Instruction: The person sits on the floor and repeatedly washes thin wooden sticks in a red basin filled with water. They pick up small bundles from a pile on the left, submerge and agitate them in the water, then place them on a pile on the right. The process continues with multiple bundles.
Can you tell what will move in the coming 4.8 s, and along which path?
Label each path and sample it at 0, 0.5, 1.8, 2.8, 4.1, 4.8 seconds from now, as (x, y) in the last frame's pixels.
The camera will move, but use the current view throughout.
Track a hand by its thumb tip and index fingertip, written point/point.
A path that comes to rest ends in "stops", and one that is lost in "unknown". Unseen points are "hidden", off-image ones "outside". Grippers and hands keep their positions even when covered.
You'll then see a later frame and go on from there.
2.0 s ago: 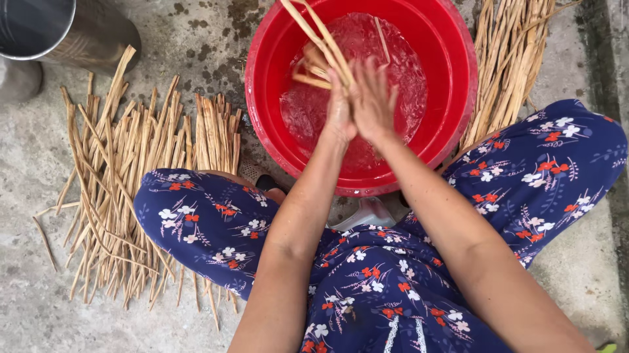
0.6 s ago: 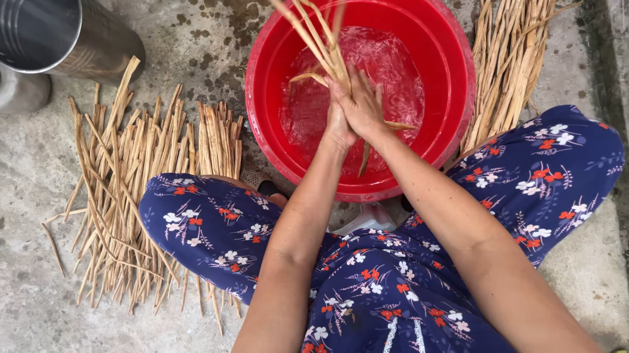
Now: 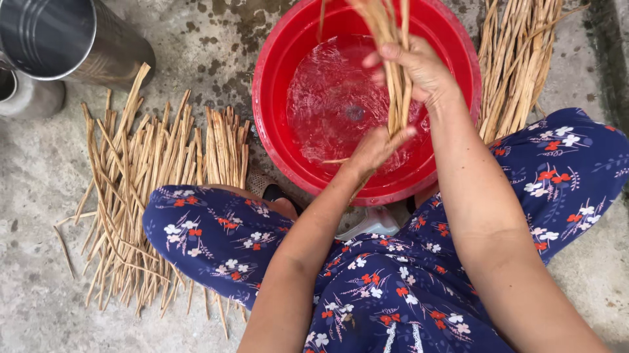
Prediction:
bundle of thin tan sticks: (396, 78) (343, 96) (398, 82) (370, 99) (342, 112) (348, 108)
left hand: (411, 130)/(400, 138) (310, 73)/(338, 51) (394, 93)/(402, 107) (370, 23)/(382, 42) (356, 130)/(346, 143) (340, 131)/(337, 141)
right hand: (382, 48)/(376, 42) (333, 86)/(341, 55) (408, 27)/(390, 24) (444, 43)/(405, 47) (341, 160)/(344, 161) (365, 155)/(368, 154)

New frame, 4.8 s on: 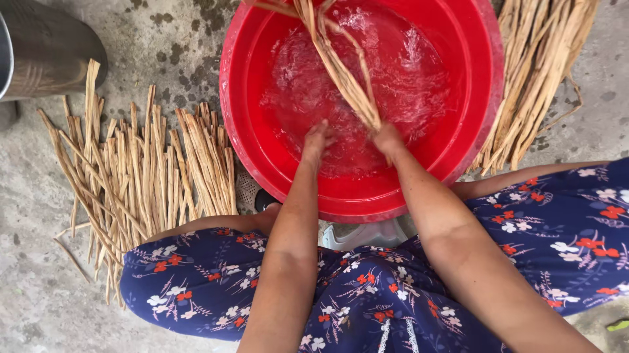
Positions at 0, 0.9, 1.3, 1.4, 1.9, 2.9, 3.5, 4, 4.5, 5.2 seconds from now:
bundle of thin tan sticks: (342, 76) (627, 61) (555, 71) (547, 75) hidden hidden hidden hidden hidden hidden
bundle of thin tan sticks: hidden hidden hidden hidden hidden (173, 177) (144, 164) (111, 128) (238, 113) (330, 103)
right hand: (364, 133)/(367, 129) (594, 73)/(583, 72) (518, 111)/(532, 113) (503, 117)/(542, 112) (487, 47)/(484, 30) (378, 111)/(370, 105) (361, 111)/(353, 102) (397, 75)/(394, 60) (387, 98)/(399, 71) (340, 151)/(339, 155)

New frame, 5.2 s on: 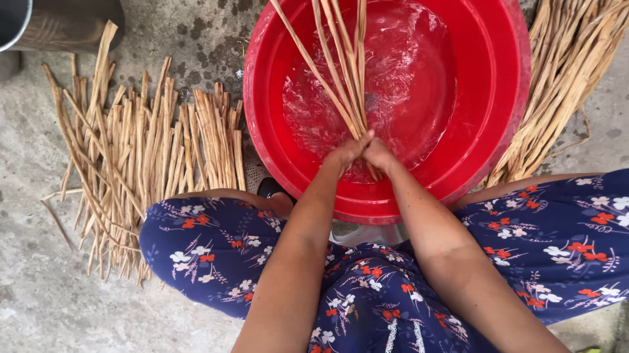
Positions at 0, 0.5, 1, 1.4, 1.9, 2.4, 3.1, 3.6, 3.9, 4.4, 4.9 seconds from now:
bundle of thin tan sticks: (349, 88) (365, 70) (404, 49) (360, 110) (392, 82) (404, 116) (416, 114) (389, 75) (450, 99) (444, 18) (398, 36)
left hand: (381, 125)/(368, 134) (381, 103)/(360, 94) (357, 105)/(346, 106) (380, 126)/(369, 118) (375, 121)/(369, 113) (350, 164)/(337, 148) (391, 162)/(381, 143) (376, 131)/(369, 114) (396, 174)/(393, 150) (381, 46)/(380, 4) (377, 44)/(406, 36)
right hand: (353, 138)/(350, 141) (364, 131)/(365, 115) (392, 119)/(393, 117) (340, 161)/(335, 144) (359, 94)/(368, 84) (436, 49)/(430, 52) (429, 46)/(426, 41) (370, 63)/(369, 60) (488, 22)/(475, 23) outside (386, 18)/outside

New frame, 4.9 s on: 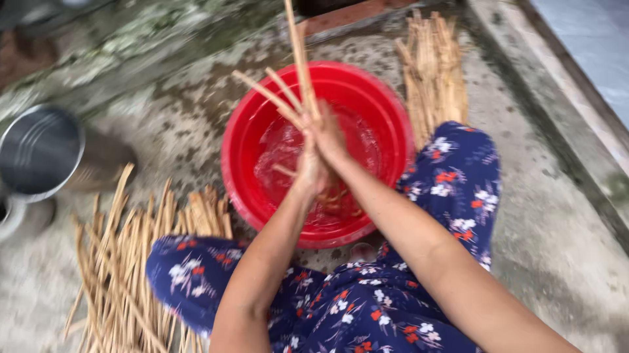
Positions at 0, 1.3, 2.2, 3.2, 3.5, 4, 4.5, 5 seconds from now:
bundle of thin tan sticks: (314, 123) (292, 156) (316, 154) (333, 150) (315, 138) (304, 135) (309, 137) (310, 137)
left hand: (300, 128)/(322, 123) (274, 130)/(295, 117) (299, 131)/(318, 126) (335, 150)/(345, 161) (319, 134)/(330, 135) (283, 122)/(301, 116) (291, 120)/(313, 116) (298, 118)/(311, 115)
right hand: (301, 114)/(315, 99) (270, 140)/(280, 119) (303, 118)/(298, 101) (329, 92)/(317, 93) (333, 85)/(313, 88) (299, 119)/(293, 110) (303, 115)/(301, 98) (305, 107)/(308, 85)

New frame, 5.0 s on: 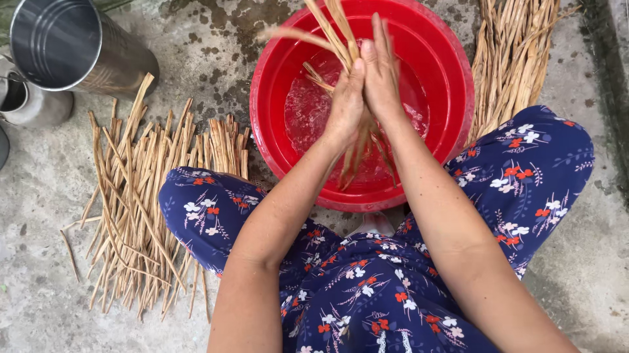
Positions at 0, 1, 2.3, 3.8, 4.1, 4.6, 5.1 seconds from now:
bundle of thin tan sticks: (360, 83) (356, 68) (341, 62) (311, 53) (303, 58) (315, 76) (284, 97)
left hand: (353, 57)/(367, 57) (337, 60)/(364, 59) (333, 66)/(365, 80) (325, 55)/(332, 49) (327, 59)/(320, 49) (338, 79)/(321, 57) (312, 104)/(311, 100)
right hand: (366, 45)/(374, 17) (366, 59)/(368, 37) (352, 77)/(347, 61) (338, 98)/(329, 102) (365, 91)/(343, 90) (355, 106)/(340, 107) (364, 117)/(361, 112)

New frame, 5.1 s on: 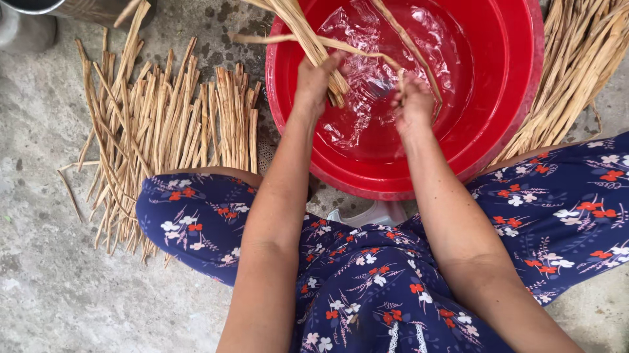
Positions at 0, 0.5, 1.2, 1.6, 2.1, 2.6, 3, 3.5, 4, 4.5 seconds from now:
bundle of thin tan sticks: (307, 41) (319, 43) (387, 52) (352, 41) (368, 51) (365, 49) (419, 46) (461, 61) (438, 55) (357, 53)
left hand: (339, 55)/(337, 49) (341, 80)/(339, 78) (368, 101)/(374, 76) (375, 55)/(385, 56) (377, 73)/(401, 74) (375, 69)/(395, 86) (417, 102)/(409, 128) (407, 144)/(411, 131) (423, 135)/(416, 123) (363, 113)/(353, 105)
right hand: (397, 77)/(395, 72) (415, 86)/(432, 62) (410, 75)/(404, 76) outside (386, 67)/(386, 59) (387, 73)/(377, 73) (400, 64)/(392, 60) (482, 14)/(458, 16) (448, 30)/(427, 40) (411, 107)/(413, 105)

